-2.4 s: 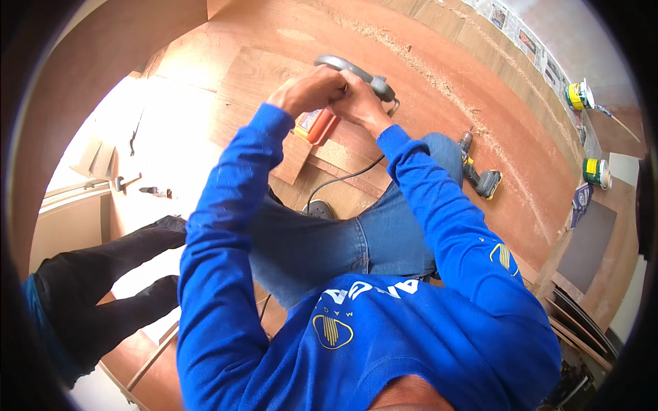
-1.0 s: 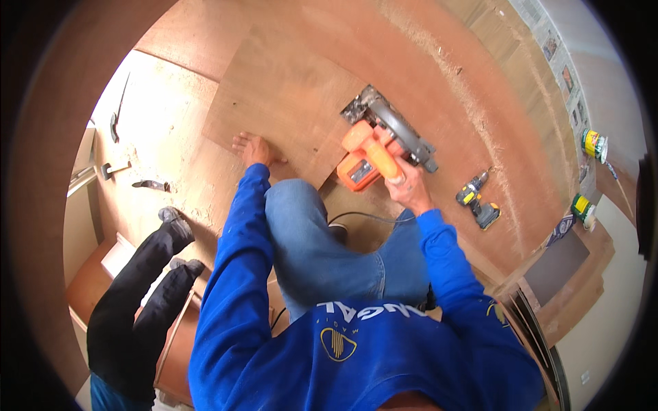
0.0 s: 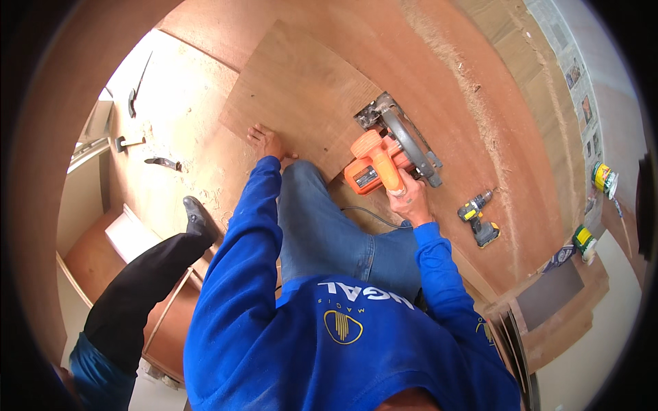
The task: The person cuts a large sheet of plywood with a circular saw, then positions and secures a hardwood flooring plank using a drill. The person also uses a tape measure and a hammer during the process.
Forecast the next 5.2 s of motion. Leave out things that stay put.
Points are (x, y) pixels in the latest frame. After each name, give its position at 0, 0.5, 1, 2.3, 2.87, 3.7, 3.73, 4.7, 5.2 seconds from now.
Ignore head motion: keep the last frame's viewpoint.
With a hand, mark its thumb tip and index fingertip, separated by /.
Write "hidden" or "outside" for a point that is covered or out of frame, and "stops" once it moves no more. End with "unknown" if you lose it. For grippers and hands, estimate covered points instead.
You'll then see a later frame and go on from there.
orange and grey circular saw: (392, 150) (393, 150) (390, 164) (395, 169) (392, 165) (389, 164) (389, 164) (386, 161) (383, 156)
left hand: (290, 154)/(255, 126) (279, 144)/(253, 122) (353, 171)/(348, 160) (402, 143)/(378, 129) (403, 144)/(377, 129) (401, 144)/(373, 131) (401, 143)/(372, 129) (399, 145)/(367, 127) (398, 142)/(363, 123)
right hand: (389, 187)/(393, 175) (386, 190)/(391, 177) (378, 203)/(382, 192) (366, 204)/(368, 191) (363, 204)/(364, 186) (361, 203)/(365, 186) (361, 204)/(365, 186) (362, 203)/(364, 185) (359, 196)/(361, 183)

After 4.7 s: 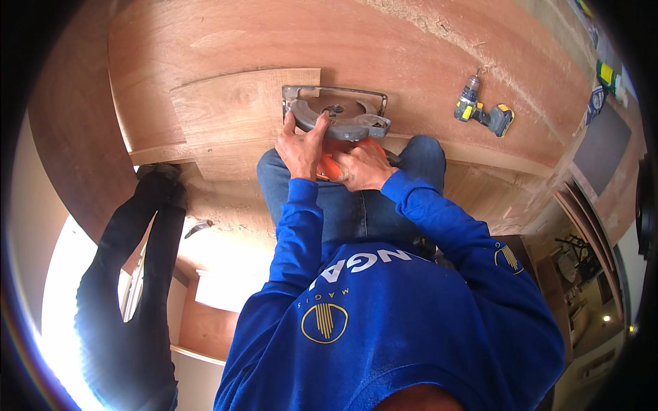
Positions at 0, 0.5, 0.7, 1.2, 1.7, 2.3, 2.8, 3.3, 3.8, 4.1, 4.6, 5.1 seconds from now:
orange and grey circular saw: (335, 129) (328, 129) (328, 129) (328, 128) (325, 127) (320, 127) (317, 127) (316, 125) stops
left hand: (330, 115)/(297, 114) (326, 114)/(291, 113) (325, 114)/(290, 114) (324, 115)/(288, 114) (317, 114)/(283, 117) (314, 113)/(291, 117) (312, 114)/(288, 116) (319, 172)/(295, 145) (322, 161)/(307, 146) (325, 164)/(313, 152) (324, 160)/(313, 155) (325, 153)/(308, 139)
right hand: (343, 175)/(335, 158) (334, 174)/(330, 161) (334, 175)/(331, 160) (337, 173)/(337, 161) (339, 173)/(331, 159) (333, 171)/(329, 159) (331, 170)/(324, 158) (326, 166)/(331, 157) (322, 169)/(326, 160) (324, 170)/(328, 161) (324, 170)/(329, 160) (322, 165)/(323, 153)

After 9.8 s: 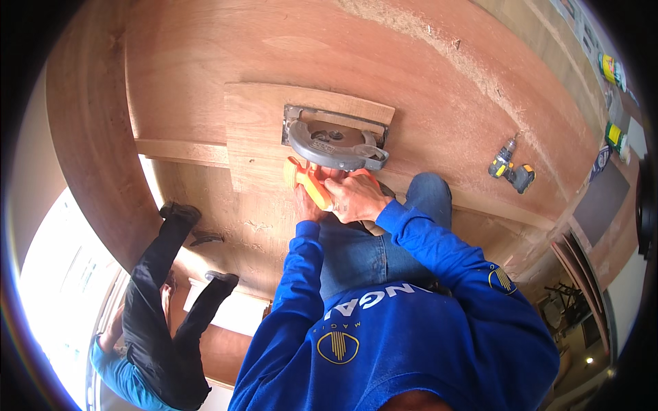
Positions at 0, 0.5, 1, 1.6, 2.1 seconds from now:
right hand: (331, 205)/(334, 194) (329, 204)/(332, 193) (329, 204)/(331, 193) (329, 203)/(329, 192) (328, 200)/(325, 183)

